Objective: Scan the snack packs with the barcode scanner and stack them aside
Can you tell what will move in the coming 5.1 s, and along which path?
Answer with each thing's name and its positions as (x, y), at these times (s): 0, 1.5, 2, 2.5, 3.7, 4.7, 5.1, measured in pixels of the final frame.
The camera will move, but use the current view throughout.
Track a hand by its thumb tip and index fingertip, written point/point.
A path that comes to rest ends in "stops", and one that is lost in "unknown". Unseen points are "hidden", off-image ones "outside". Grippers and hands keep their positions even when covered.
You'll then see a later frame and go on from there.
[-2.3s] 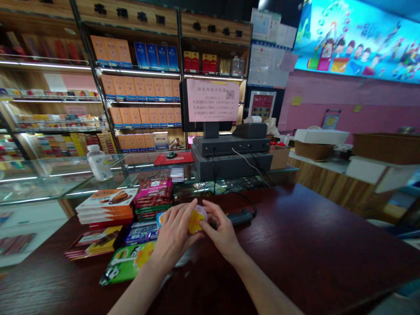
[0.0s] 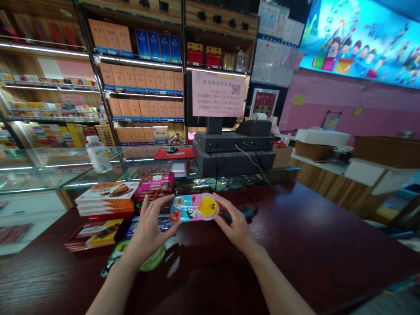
pink and blue lollipop pack: (194, 207) (198, 213) (193, 206) (185, 200) (182, 199) (183, 200) (187, 201)
black handheld barcode scanner: (234, 215) (234, 215) (234, 215) (230, 217) (214, 227) (211, 235) (208, 234)
left hand: (176, 219)/(173, 198) (183, 225)/(184, 199) (181, 220)/(177, 197) (176, 213)/(169, 193) (172, 213)/(169, 192) (172, 214)/(170, 193) (177, 215)/(171, 193)
right hand: (216, 215)/(214, 196) (220, 205)/(215, 205) (222, 202)/(217, 194) (244, 226)/(228, 205) (223, 235)/(215, 210) (219, 242)/(208, 216) (218, 240)/(205, 220)

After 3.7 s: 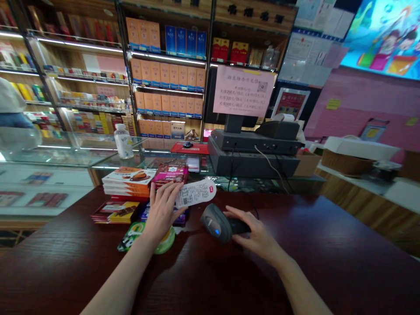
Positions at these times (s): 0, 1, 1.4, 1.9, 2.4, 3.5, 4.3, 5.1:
pink and blue lollipop pack: (195, 192) (196, 193) (200, 196) (207, 200) (221, 212) (228, 213) (239, 210) (292, 233)
black handheld barcode scanner: (224, 225) (220, 232) stops
left hand: (184, 205)/(183, 184) (184, 205)/(184, 185) (189, 207)/(186, 185) (193, 210)/(192, 190) (203, 216)/(207, 196) (200, 211)/(203, 209) (211, 216)/(216, 205) (275, 252)/(267, 228)
right hand: (233, 235)/(226, 208) (228, 241)/(219, 213) (226, 239)/(215, 217) (228, 225)/(224, 210) (241, 209)/(234, 201) (248, 214)/(243, 198) (252, 214)/(257, 193) (303, 236)/(306, 212)

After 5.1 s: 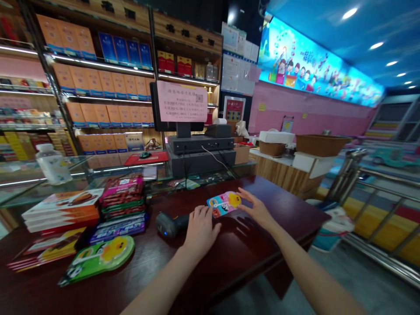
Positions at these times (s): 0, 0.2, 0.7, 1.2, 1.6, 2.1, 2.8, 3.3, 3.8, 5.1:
pink and blue lollipop pack: (224, 204) (229, 208) (233, 214) (234, 214) (234, 215) stops
left hand: (218, 223)/(214, 208) (225, 226)/(220, 214) (227, 230)/(222, 219) (228, 230)/(223, 218) (229, 231)/(224, 219) (225, 230)/(220, 216) (198, 219)/(195, 205) (155, 219)/(152, 208) (106, 239)/(105, 228) (83, 263)/(84, 249)
right hand: (238, 205)/(239, 188) (243, 210)/(242, 194) (246, 215)/(243, 199) (247, 214)/(244, 199) (249, 213)/(245, 199) (248, 209)/(245, 197) (219, 204)/(216, 192) (185, 207)/(180, 194) (130, 240)/(120, 222) (109, 263)/(113, 228)

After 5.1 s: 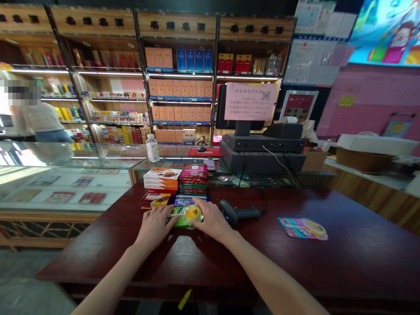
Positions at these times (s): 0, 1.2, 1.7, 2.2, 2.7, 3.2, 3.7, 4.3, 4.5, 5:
green panda lollipop pack: (183, 215) (232, 190) (228, 188) (230, 190) (229, 192) (224, 194) (218, 189) (213, 185) (215, 186) (216, 188)
black handheld barcode scanner: (237, 214) (237, 214) (237, 214) (237, 214) (237, 214) (237, 214) (237, 214) (237, 213) (238, 213) (242, 207)
left hand: (176, 216)/(174, 207) (218, 199)/(221, 185) (214, 190)/(214, 187) (220, 201)/(215, 180) (220, 203)/(219, 182) (215, 204)/(214, 185) (210, 198)/(207, 182) (206, 195)/(203, 180) stops
right hand: (192, 222)/(193, 199) (243, 198)/(245, 180) (247, 191)/(243, 184) (246, 188)/(243, 187) (245, 190)/(242, 189) (243, 192)/(238, 188) (246, 200)/(242, 185) (246, 220)/(234, 201) (248, 219)/(235, 200) (251, 214)/(243, 193)

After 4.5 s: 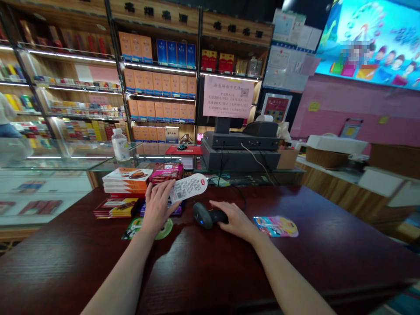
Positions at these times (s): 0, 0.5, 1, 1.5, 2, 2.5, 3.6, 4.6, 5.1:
green panda lollipop pack: (188, 187) (190, 190) (192, 190) (190, 189) (195, 190) (201, 193) (203, 190) (235, 191) (260, 201)
black handheld barcode scanner: (211, 216) (215, 210) (213, 213) (210, 218) (203, 223) stops
left hand: (177, 199)/(175, 181) (178, 201)/(176, 180) (178, 201)/(177, 181) (178, 200)/(176, 181) (182, 202)/(178, 182) (187, 204)/(185, 186) (182, 195)/(183, 192) (207, 195)/(213, 187) (232, 212)/(243, 195)
right hand: (222, 222)/(209, 203) (225, 217)/(217, 194) (223, 219)/(214, 197) (219, 223)/(209, 202) (213, 230)/(203, 208) (223, 195)/(222, 187) (219, 188)/(215, 182) (245, 193)/(243, 185) (270, 204)/(268, 191)

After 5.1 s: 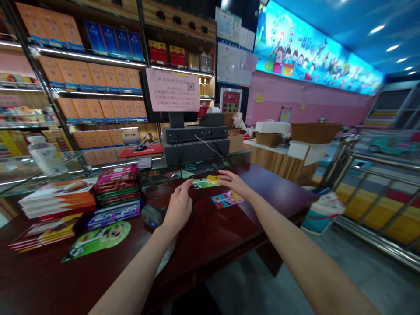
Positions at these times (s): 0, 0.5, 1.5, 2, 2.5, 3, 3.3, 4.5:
green panda lollipop pack: (206, 182) (225, 193) (229, 196) stops
green panda lollipop pack: (98, 241) (98, 241) (98, 241) (98, 241) (98, 241) (98, 241) (98, 241) (115, 211)
left hand: (186, 198)/(194, 181) (206, 209)/(211, 188) (209, 215)/(211, 192) (197, 206)/(203, 185) (173, 200)/(177, 179) (127, 204)/(132, 186) (111, 214)/(118, 198) (127, 209)/(124, 194)
right hand: (218, 183)/(218, 172) (237, 194)/(234, 179) (240, 197)/(237, 180) (235, 187)/(230, 176) (217, 188)/(211, 176) (189, 195)/(182, 183) (176, 199)/(168, 187) (166, 194)/(160, 185)

